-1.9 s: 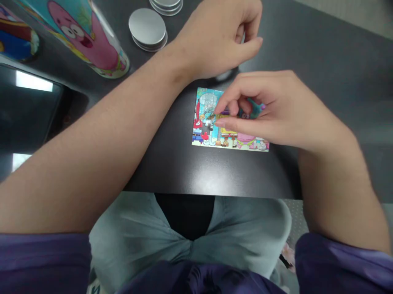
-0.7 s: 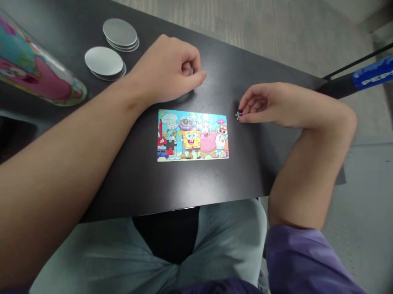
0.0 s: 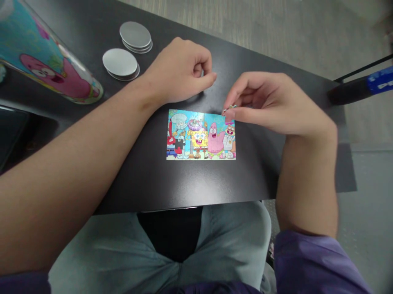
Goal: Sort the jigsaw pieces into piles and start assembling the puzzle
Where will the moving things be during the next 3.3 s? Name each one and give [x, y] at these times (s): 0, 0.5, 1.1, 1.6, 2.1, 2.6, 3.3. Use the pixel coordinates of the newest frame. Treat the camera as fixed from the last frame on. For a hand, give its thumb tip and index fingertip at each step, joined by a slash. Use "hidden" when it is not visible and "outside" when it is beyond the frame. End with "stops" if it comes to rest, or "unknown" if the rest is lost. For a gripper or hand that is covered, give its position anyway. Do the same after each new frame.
red and teal jigsaw piece: [230, 109] [187, 126] [181, 131] [179, 135] [177, 133] [171, 141] [173, 142]
left hand: [209, 79]/[200, 84] [203, 79]/[205, 83] [202, 77]/[206, 83] [208, 74]/[208, 82] [205, 74]/[207, 79] [203, 61]/[203, 74] [202, 59]/[203, 73]
right hand: [217, 123]/[231, 111] [186, 134]/[181, 118] [184, 145]/[175, 127] [180, 146]/[190, 137] [180, 133]/[176, 132] [176, 142]/[175, 143] [172, 139]/[172, 135]

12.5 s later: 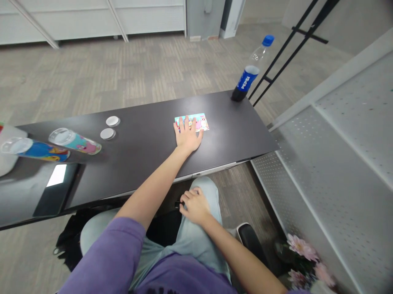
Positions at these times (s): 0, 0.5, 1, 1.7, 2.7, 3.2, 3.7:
SpongeBob jigsaw puzzle: [192, 123] [206, 109] stops
blue puzzle tube: [38, 151] [38, 151] [38, 151] [38, 151] [108, 161] [133, 147] [127, 142]
left hand: [201, 129]/[194, 118] [214, 115]/[207, 105] [198, 137]/[189, 119] [42, 166]/outside [111, 170]/[104, 150] [129, 153]/[135, 141] [129, 138]/[128, 142]
right hand: [178, 205]/[181, 204] [179, 205]/[181, 203] [179, 204]/[181, 198] [183, 168]/[183, 160] [174, 150]/[176, 136] stops

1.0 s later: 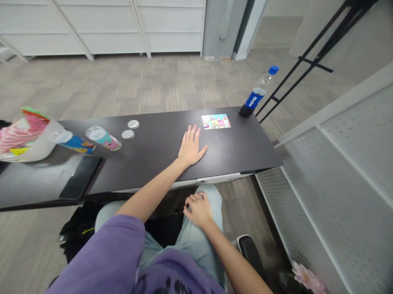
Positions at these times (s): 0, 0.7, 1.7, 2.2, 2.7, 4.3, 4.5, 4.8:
blue puzzle tube: [74, 142] [74, 142] [128, 158] [149, 148] [145, 143] [76, 137] [79, 137] [77, 139]
left hand: [207, 146]/[200, 128] [75, 155]/[34, 145] [128, 166]/[126, 148] [144, 153]/[151, 143] [147, 140]/[146, 143] [92, 139]/[73, 134] [96, 139]/[77, 135] [81, 145]/[40, 135]
right hand: [182, 208]/[184, 203] [191, 172]/[191, 165] [184, 155]/[186, 143] [187, 153]/[191, 143] [186, 154]/[189, 144] [185, 153]/[188, 145] stops

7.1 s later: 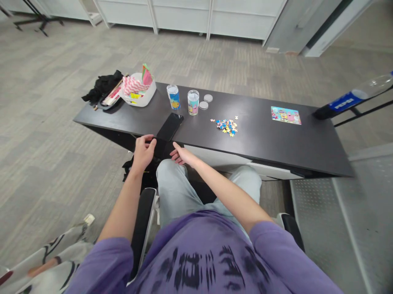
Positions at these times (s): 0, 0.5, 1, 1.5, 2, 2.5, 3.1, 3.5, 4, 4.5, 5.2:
pile of loose jigsaw pieces: [227, 126] [227, 126] [227, 126] [227, 126] [227, 126] [227, 126] [227, 126] [232, 123] [235, 114] [235, 113] [232, 114]
blue jigsaw piece: hidden hidden hidden hidden hidden hidden hidden hidden [241, 120] [240, 120] [235, 126]
left hand: [161, 137]/[157, 140] [158, 134]/[158, 135] [158, 134]/[158, 135] [158, 134]/[159, 134] [170, 141]/[160, 128] [174, 135]/[163, 126] [224, 140]/[213, 118] [236, 129]/[229, 113] [234, 115]/[231, 106] [233, 113]/[236, 109] [228, 110]/[229, 106]
right hand: [166, 145]/[168, 155] [161, 132]/[157, 146] [159, 132]/[156, 144] [159, 132]/[158, 145] [180, 146]/[185, 163] [241, 135]/[244, 143] [243, 116]/[246, 119] [240, 113]/[242, 114] [241, 110]/[242, 111] [239, 122]/[242, 119] [233, 124]/[235, 125]

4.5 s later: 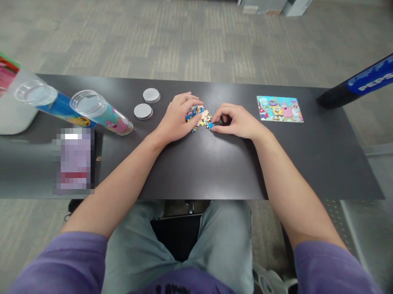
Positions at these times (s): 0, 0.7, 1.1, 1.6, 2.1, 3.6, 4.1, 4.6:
pile of loose jigsaw pieces: [199, 118] [196, 118] [194, 118] [193, 117] [192, 117] [195, 113] stops
blue jigsaw piece: [211, 127] [200, 142] [191, 157] stops
blue jigsaw piece: hidden hidden hidden hidden [197, 139] [192, 150] stops
yellow jigsaw piece with dark markings: hidden hidden hidden hidden hidden [210, 120] [215, 124] [227, 133]
left hand: [197, 115]/[202, 106] [191, 110]/[192, 102] [193, 109]/[194, 103] [198, 122]/[201, 107] [199, 115]/[202, 107] [196, 118]/[201, 107] [197, 111]/[201, 102] [196, 108]/[199, 103]
right hand: [209, 130]/[213, 125] [194, 146]/[201, 141] [188, 146]/[198, 140] [204, 126]/[208, 121] [198, 144]/[198, 140] [210, 126]/[211, 119] [212, 126]/[213, 122] [214, 127]/[215, 120]

